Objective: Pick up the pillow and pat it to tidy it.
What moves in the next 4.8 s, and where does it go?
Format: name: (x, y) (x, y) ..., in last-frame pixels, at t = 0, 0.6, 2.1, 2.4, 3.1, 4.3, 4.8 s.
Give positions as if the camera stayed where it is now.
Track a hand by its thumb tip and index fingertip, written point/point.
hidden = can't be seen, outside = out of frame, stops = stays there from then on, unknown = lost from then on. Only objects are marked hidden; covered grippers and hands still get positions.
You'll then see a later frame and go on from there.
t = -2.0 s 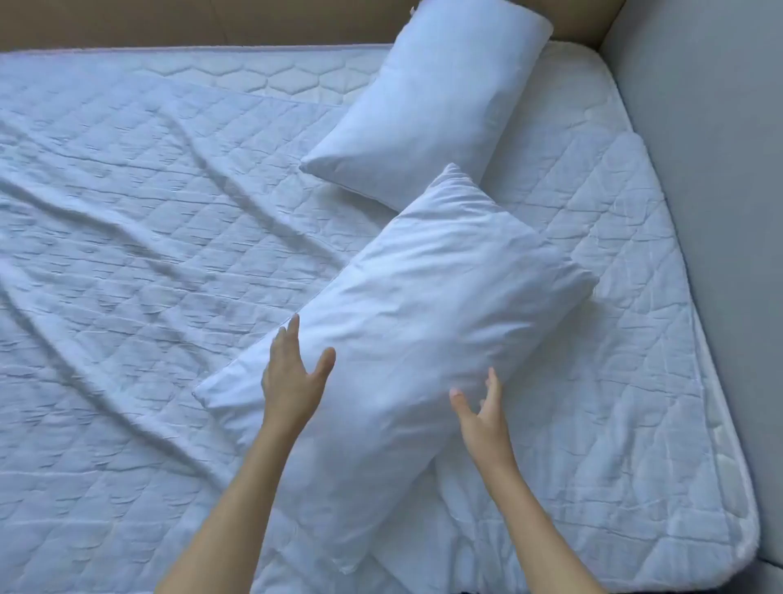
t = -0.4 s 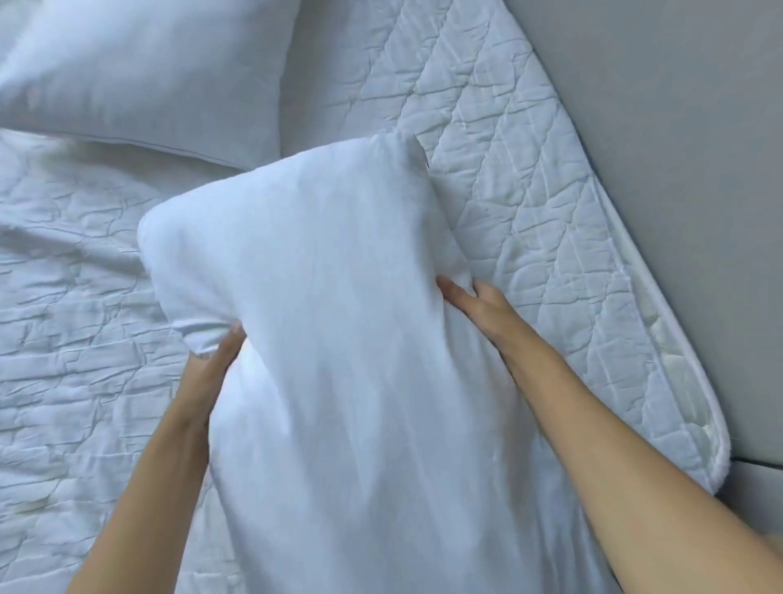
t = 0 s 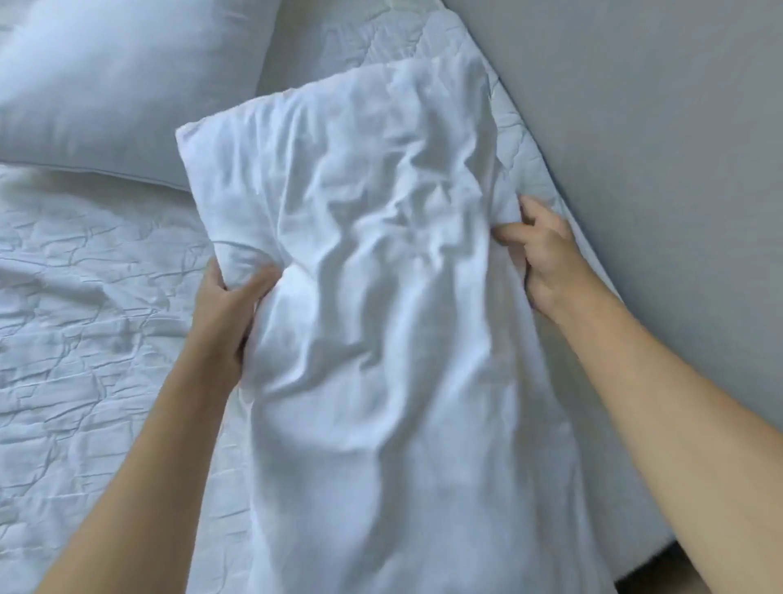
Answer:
white pillow with wrinkled case: (398, 367) (424, 389) (479, 351) (469, 347) (471, 331) (463, 330) (463, 330)
left hand: (279, 275)/(264, 255) (381, 544)/(378, 529) (449, 497)/(440, 507) (446, 492)/(403, 478) (478, 272)/(498, 230) (418, 281)/(443, 220) (339, 273)/(370, 205)
right hand: (490, 239)/(485, 208) (602, 442)/(598, 432) (681, 411)/(650, 407) (709, 402)/(711, 391) (541, 356)/(578, 330) (524, 498)/(595, 520) (470, 582)/outside

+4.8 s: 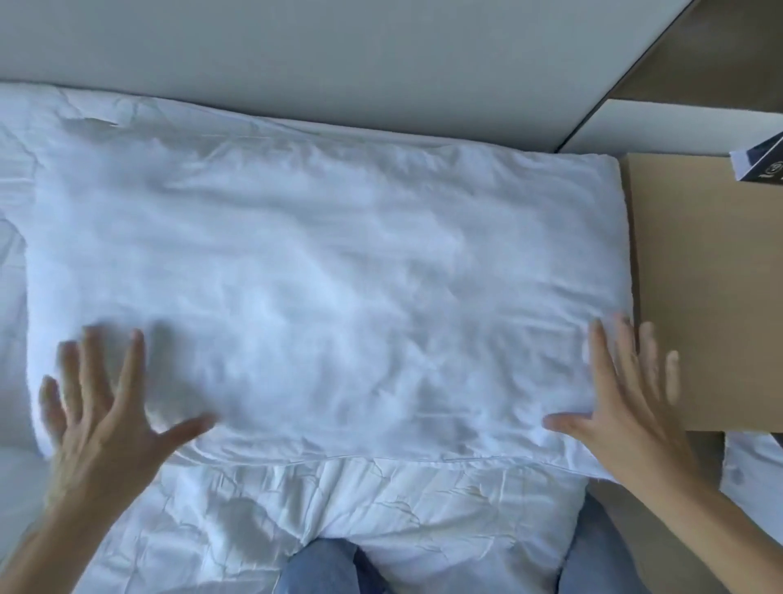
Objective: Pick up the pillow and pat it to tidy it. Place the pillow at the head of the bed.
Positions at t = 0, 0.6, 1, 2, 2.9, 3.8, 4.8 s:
white pillow with wrinkled case: (336, 300) (336, 300) (339, 291) (322, 298) (332, 296) (413, 141) (564, 97)
left hand: (212, 409)/(147, 333) (205, 444)/(182, 337) (271, 268)/(258, 160) (143, 316)/(83, 273) (184, 443)/(224, 429) outside outside
right hand: (538, 416)/(590, 323) (535, 420)/(573, 308) (398, 272)/(415, 170) (430, 275)/(466, 219) (409, 448)/(387, 449) outside outside

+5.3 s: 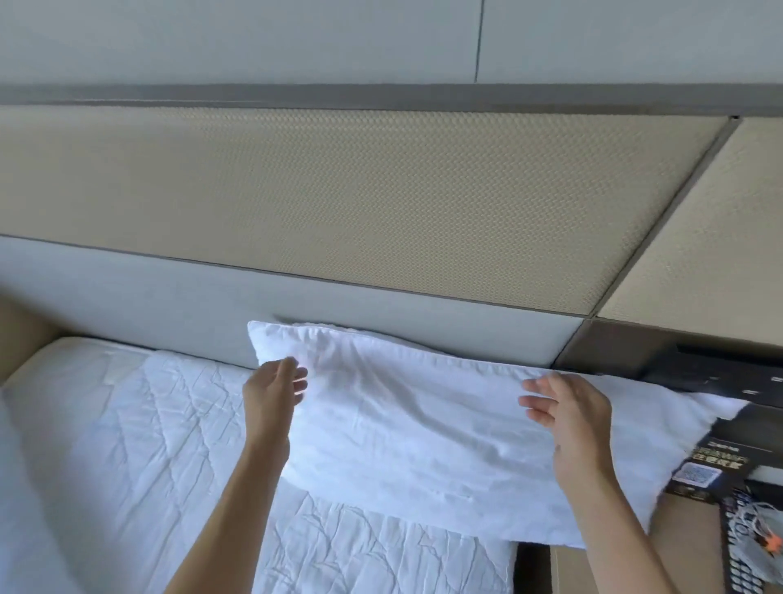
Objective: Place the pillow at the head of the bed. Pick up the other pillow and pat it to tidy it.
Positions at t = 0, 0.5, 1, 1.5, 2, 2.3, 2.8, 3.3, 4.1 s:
smooth white pillow: (24, 527) (24, 527) (24, 527) (7, 565) (47, 547) (124, 529) (123, 529) (166, 505) (167, 508)
left hand: (293, 364)/(303, 367) outside outside outside outside outside (52, 587)/outside outside outside
right hand: (548, 381)/(538, 388) (159, 451)/(163, 417) outside outside/(64, 585) (66, 526)/(87, 517) (177, 466)/(180, 462) (119, 464)/(143, 445) (136, 446)/(161, 444) (22, 472)/(65, 454)

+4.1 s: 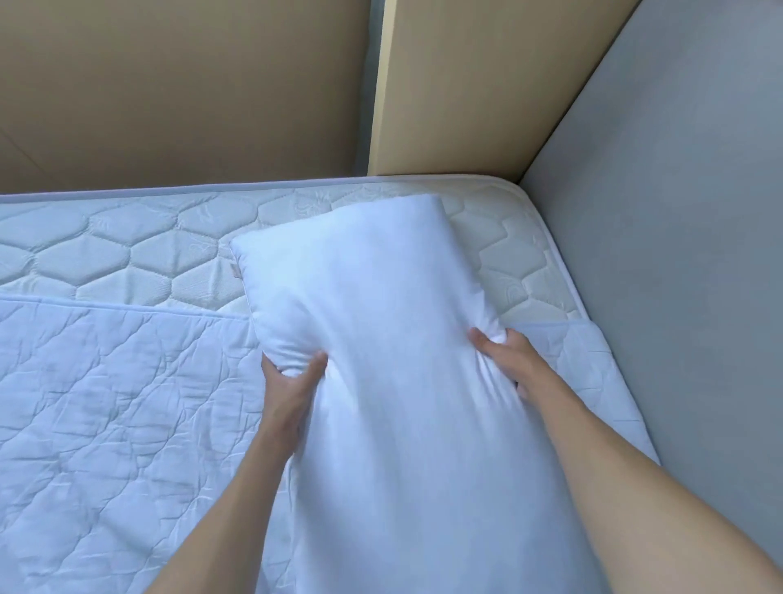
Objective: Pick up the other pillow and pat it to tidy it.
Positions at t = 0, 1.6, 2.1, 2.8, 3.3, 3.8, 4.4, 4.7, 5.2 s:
smooth white pillow: (410, 404) (526, 401) (589, 378) (700, 338) (660, 314) (650, 272) (698, 341) (711, 372) (716, 379)
left hand: (329, 354)/(295, 340) (455, 451)/(408, 421) unknown
right hand: (467, 329)/(480, 336) (669, 450)/(653, 467) unknown

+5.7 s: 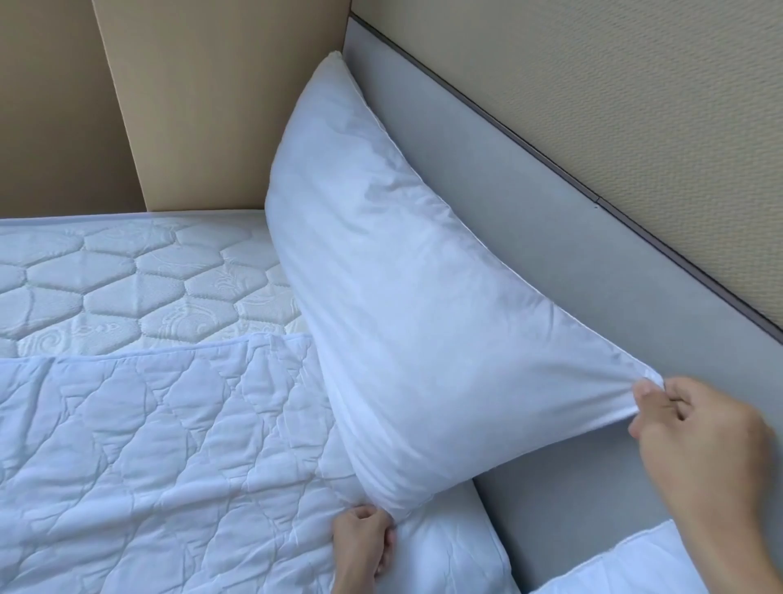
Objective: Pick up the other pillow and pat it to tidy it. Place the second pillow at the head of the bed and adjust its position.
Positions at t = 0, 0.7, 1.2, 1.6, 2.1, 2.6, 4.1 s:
white pillow with wrinkled case: (636, 570) (636, 570) (636, 570) (636, 570) outside outside outside
smooth white pillow: (404, 306) (428, 314) (438, 310) (443, 318) (452, 342) stops
left hand: (391, 523)/(389, 532) (384, 525)/(381, 525) (390, 530)/(385, 532) (392, 544)/(393, 544) outside (408, 582)/outside outside
right hand: (643, 379)/(653, 427) (660, 391)/(668, 434) (658, 397)/(638, 420) (677, 383)/(655, 400) (685, 557)/(708, 586) outside outside

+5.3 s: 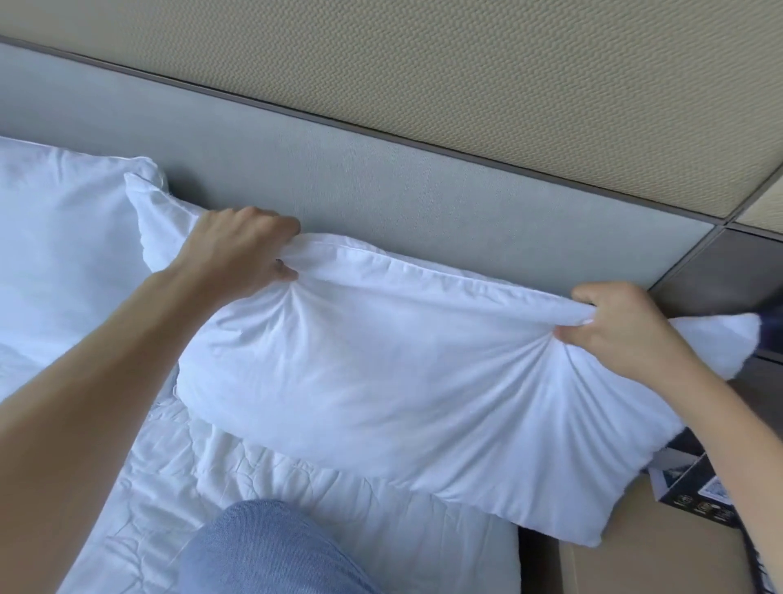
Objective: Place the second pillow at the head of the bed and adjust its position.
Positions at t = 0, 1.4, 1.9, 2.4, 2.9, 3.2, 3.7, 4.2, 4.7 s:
white pillow with wrinkled case: (422, 374) (346, 337) (377, 340) (416, 357) (420, 358) (408, 360) (395, 349) (400, 353) (423, 352)
left hand: (294, 269)/(280, 242) (259, 186)/(259, 165) (260, 186)/(269, 194) (419, 245)/(414, 249) (411, 231)/(407, 236) (537, 298)/(530, 275) (550, 289)/(553, 298) (556, 279)/(558, 285) (551, 255)/(551, 260)
right hand: (560, 331)/(599, 320) (312, 186)/(322, 195) (409, 244)/(432, 258) (466, 261)/(483, 275) (584, 305)/(589, 309) (597, 311)/(606, 318) (655, 355)/(674, 368) (714, 363)/(710, 374) outside

